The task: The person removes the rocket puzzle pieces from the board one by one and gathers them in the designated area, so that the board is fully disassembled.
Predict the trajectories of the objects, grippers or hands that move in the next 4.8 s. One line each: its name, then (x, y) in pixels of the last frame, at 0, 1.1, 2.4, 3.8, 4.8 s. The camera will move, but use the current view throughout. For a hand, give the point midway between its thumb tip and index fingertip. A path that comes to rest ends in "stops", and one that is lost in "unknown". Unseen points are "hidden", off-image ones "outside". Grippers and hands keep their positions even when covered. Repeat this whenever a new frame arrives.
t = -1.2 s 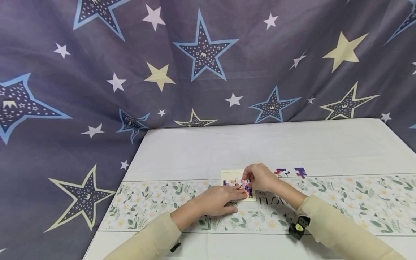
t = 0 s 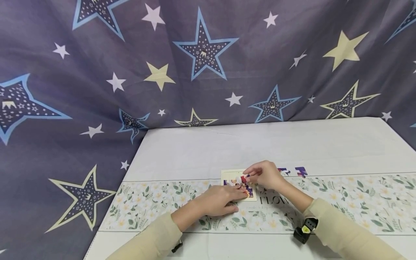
red and purple puzzle piece: (246, 180) (282, 183) (305, 184) stops
right hand: (242, 177) (280, 179) (305, 181) (282, 173) (239, 183)

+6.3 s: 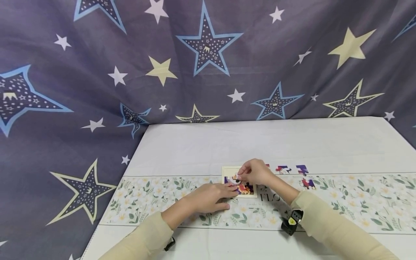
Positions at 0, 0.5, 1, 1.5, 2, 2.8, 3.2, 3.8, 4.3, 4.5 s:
white puzzle piece with porthole: (239, 179) (237, 180) (240, 179) (252, 179) (274, 176) (287, 182) stops
right hand: (235, 177) (231, 176) (235, 175) (247, 173) (270, 172) (284, 180) stops

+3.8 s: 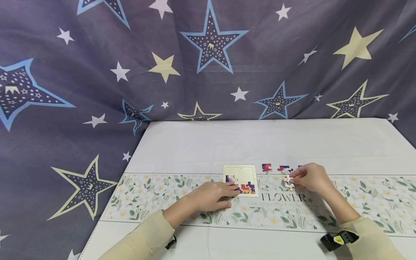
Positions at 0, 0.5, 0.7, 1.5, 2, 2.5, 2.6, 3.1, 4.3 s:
right hand: (286, 180) (286, 180) (286, 180) (255, 177) (234, 180) (233, 180) (233, 180) (233, 180) (228, 176)

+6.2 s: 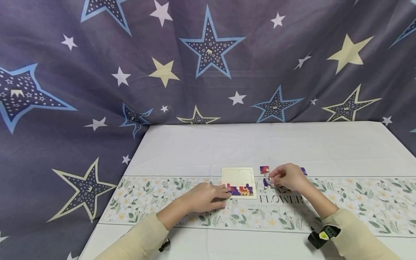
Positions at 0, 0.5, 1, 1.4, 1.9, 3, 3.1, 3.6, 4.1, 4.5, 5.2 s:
purple and orange puzzle piece: (248, 191) (248, 191) (248, 191) (248, 191) (248, 191) (248, 191) (248, 191) (248, 189) (248, 189) (248, 189) (262, 189)
right hand: (265, 179) (265, 181) (265, 182) (264, 183) (253, 183) (243, 188) (243, 188) (243, 189) (243, 187) (242, 185) (258, 185)

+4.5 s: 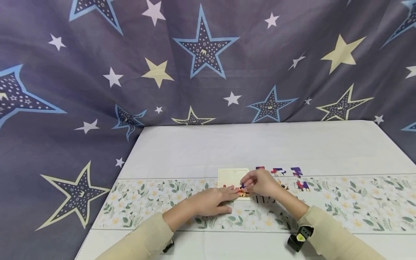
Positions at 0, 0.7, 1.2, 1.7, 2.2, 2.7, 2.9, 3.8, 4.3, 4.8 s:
purple and orange puzzle piece: (244, 190) (258, 190) (283, 193) (310, 200) (309, 202) hidden hidden (308, 202) stops
right hand: (239, 186) (254, 186) (278, 190) (304, 195) (302, 197) (268, 193) (256, 191) (230, 188) stops

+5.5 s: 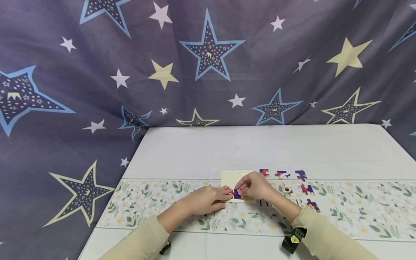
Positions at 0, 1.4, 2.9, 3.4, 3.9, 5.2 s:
violet and red puzzle piece: (239, 194) (291, 206) hidden (294, 202) (294, 202) hidden
left hand: (225, 199) (226, 198) (225, 185) (222, 184) unknown
right hand: (234, 190) (287, 202) (238, 193) (226, 192) (225, 191) (223, 187)

